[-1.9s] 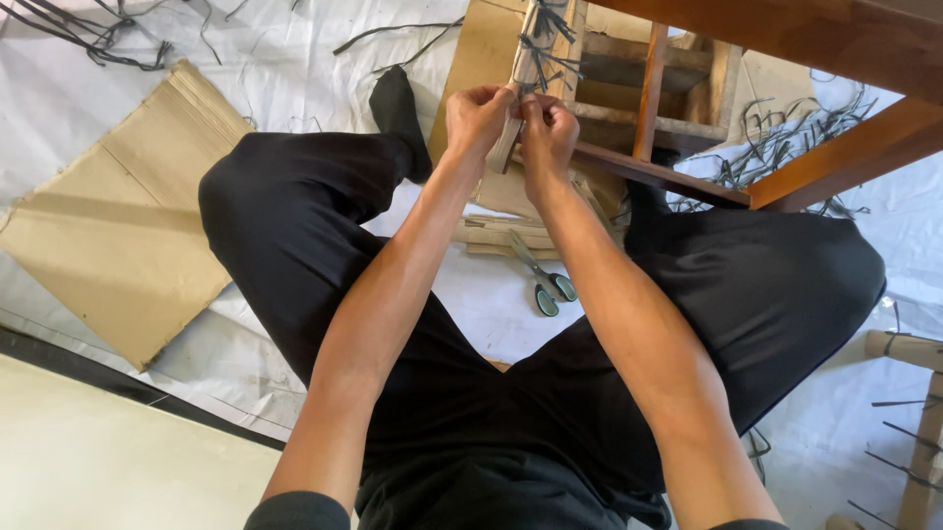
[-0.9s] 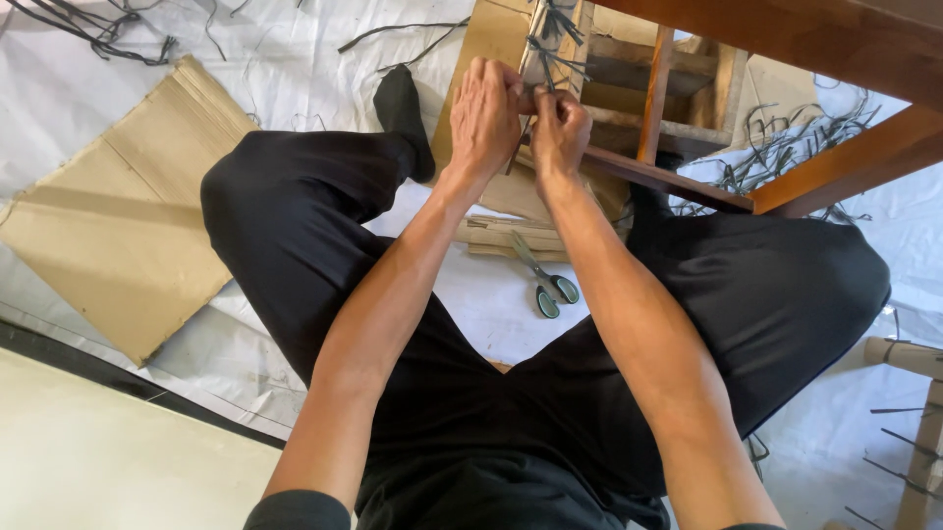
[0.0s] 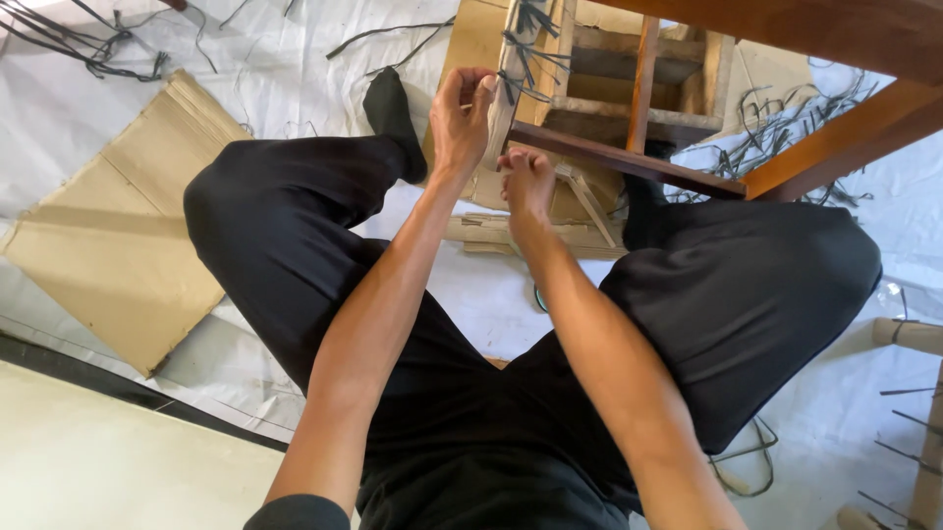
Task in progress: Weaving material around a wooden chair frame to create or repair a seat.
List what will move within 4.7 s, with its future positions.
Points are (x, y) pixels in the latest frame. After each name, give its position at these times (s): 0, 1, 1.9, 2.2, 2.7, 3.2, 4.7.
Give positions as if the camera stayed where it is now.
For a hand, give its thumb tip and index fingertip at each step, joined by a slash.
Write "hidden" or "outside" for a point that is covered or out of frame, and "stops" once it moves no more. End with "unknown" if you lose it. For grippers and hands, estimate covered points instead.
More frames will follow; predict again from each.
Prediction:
dark tie string 2: hidden hidden hidden (753, 290) (736, 302) (775, 319) (540, 74)
left hand: (487, 79)/(488, 79) (522, 264)/(516, 264) (492, 275)/(490, 277) (493, 274)/(491, 276) (493, 271)/(491, 271) (490, 184)/(481, 187) (505, 68)/(509, 71)
right hand: (515, 151)/(511, 152) (776, 305)/(786, 300) (744, 274)/(749, 269) (715, 290)/(724, 283) (726, 306)/(734, 305) (788, 333)/(776, 326) (563, 72)/(565, 78)

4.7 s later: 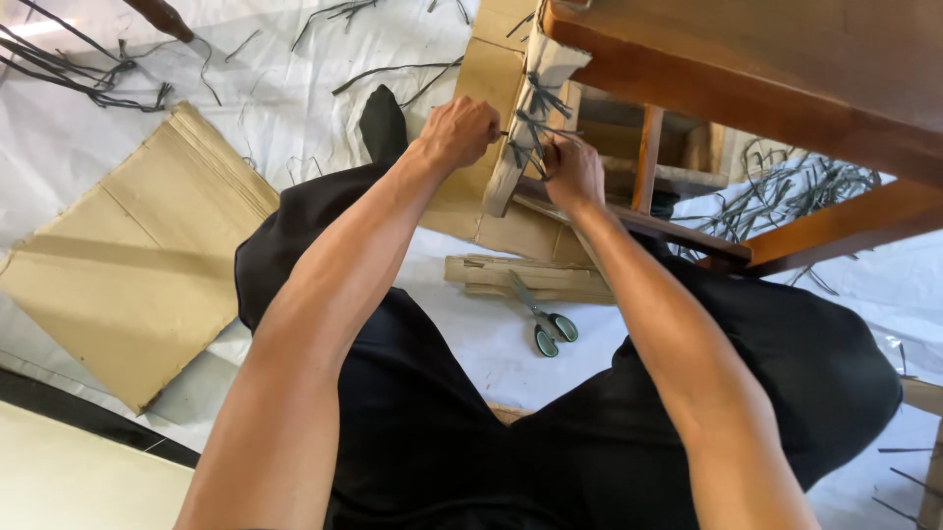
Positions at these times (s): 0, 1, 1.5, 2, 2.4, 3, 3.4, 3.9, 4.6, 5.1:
dark tie string 2: (523, 143) (480, 188) (481, 186) (492, 163) (500, 164) (491, 157) (493, 154) (499, 157) (505, 166) (502, 171)
left hand: (488, 133)/(492, 136) (471, 192)/(473, 197) (485, 200)/(483, 202) (480, 163)/(491, 156) (493, 156)/(485, 157) (467, 140)/(468, 150) (455, 130)/(452, 140) (459, 127)/(459, 137) (489, 155)/(483, 151) (495, 147)/(492, 153)
right hand: (547, 143)/(549, 147) (488, 189)/(497, 186) (497, 185)/(487, 163) (502, 180)/(493, 166) (508, 181)/(505, 166) (521, 165)/(521, 172) (544, 163)/(547, 169) (513, 164)/(525, 161) (520, 160)/(513, 165) (509, 168)/(500, 175)

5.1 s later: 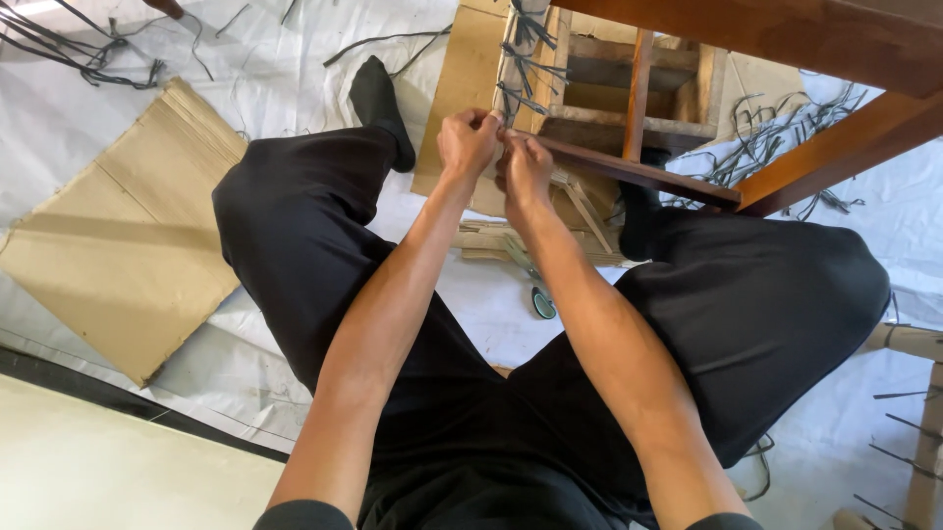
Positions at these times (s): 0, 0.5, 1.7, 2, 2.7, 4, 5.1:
dark tie string 3: hidden hidden hidden hidden hidden (735, 296) (631, 163)
left hand: (496, 113)/(492, 121) (497, 114)/(503, 129) (499, 122)/(496, 120) (491, 122)/(484, 117) (469, 131)/(467, 127) (442, 203)/(438, 196) (459, 158)/(463, 134)
right hand: (509, 132)/(501, 140) (505, 133)/(499, 142) (515, 117)/(506, 136) (514, 121)/(505, 135) (564, 180)/(566, 170) (713, 255)/(731, 250) (628, 158)/(632, 164)

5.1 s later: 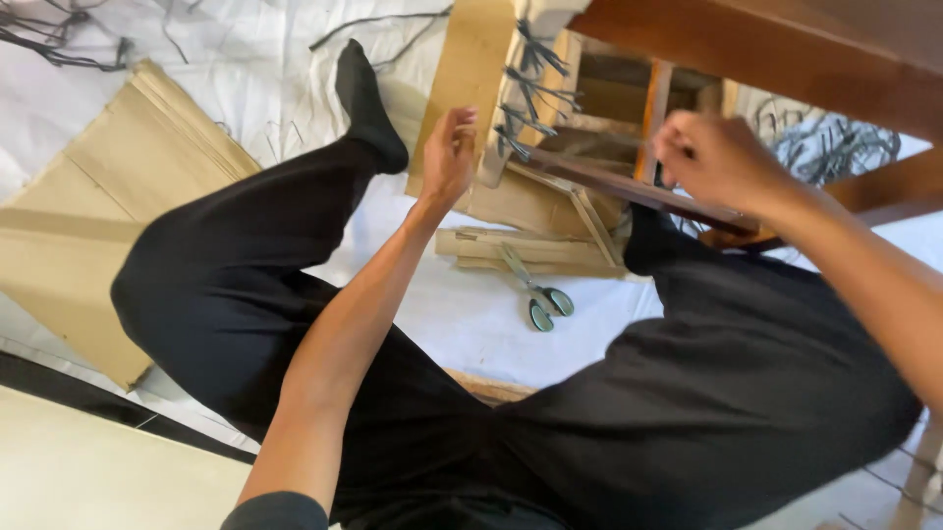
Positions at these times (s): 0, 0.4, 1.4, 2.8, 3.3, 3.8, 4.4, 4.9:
dark tie string 3: (663, 152) (555, 115) (493, 154) (500, 136) (500, 137) (498, 134) (505, 127) (510, 138)
left hand: (469, 136)/(475, 109) (491, 106)/(498, 54) (478, 146)/(477, 149) (494, 137)/(488, 131) (491, 125)/(489, 133) (461, 108)/(457, 115) (467, 105)/(466, 113) (497, 127)/(490, 120)
right hand: (660, 146)/(664, 152) (553, 90)/(552, 94) (507, 170)/(508, 167) (506, 145)/(508, 142) (518, 146)/(523, 150) (537, 149)/(544, 157) (518, 138)/(520, 139) (521, 136)/(517, 147)

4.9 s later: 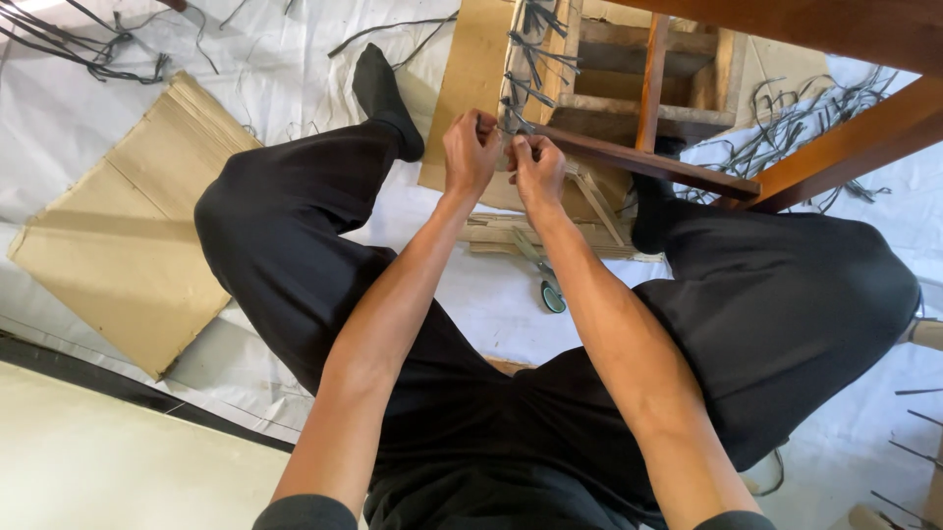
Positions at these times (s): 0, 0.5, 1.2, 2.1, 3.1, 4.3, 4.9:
dark tie string 3: (507, 137) (506, 133) (507, 143) (512, 134) (539, 130) stops
dark tie string 4: hidden hidden hidden hidden hidden (778, 263) outside
left hand: (494, 127)/(488, 122) (502, 123)/(496, 126) (500, 129)/(502, 138) (504, 135)/(503, 131) (486, 223)/(495, 219) (565, 237)/(575, 221) (564, 270)/(566, 254)
right hand: (517, 135)/(513, 146) (509, 139)/(505, 148) (507, 148)/(501, 157) (518, 135)/(508, 139) (525, 213)/(519, 208) (778, 263)/(783, 265) outside

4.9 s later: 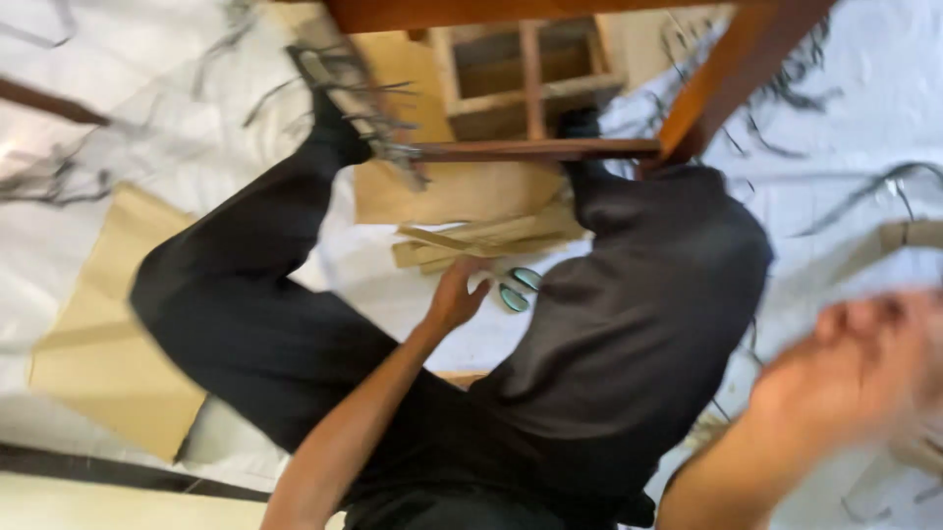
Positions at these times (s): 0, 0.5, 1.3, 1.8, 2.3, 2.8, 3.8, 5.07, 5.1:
dark tie string 4: (891, 184) (390, 240) (443, 203) (418, 187) (381, 179) (378, 208) (377, 192) (395, 190) (395, 191)
left hand: (489, 285)/(487, 267) (403, 232)/(428, 243) (385, 202)/(389, 182) (389, 171)/(396, 159) (360, 188)/(357, 195) (375, 216)/(374, 220) (379, 207)/(373, 209) (399, 185)/(407, 195) (400, 186)/(407, 192)
right hand: (908, 306)/(924, 296) (416, 284)/(422, 267) (494, 195)/(485, 193) (434, 162)/(431, 166) (424, 208)/(426, 210) (382, 209)/(385, 202) (384, 198)/(371, 183) (385, 195)/(388, 194) (385, 195)/(389, 194)

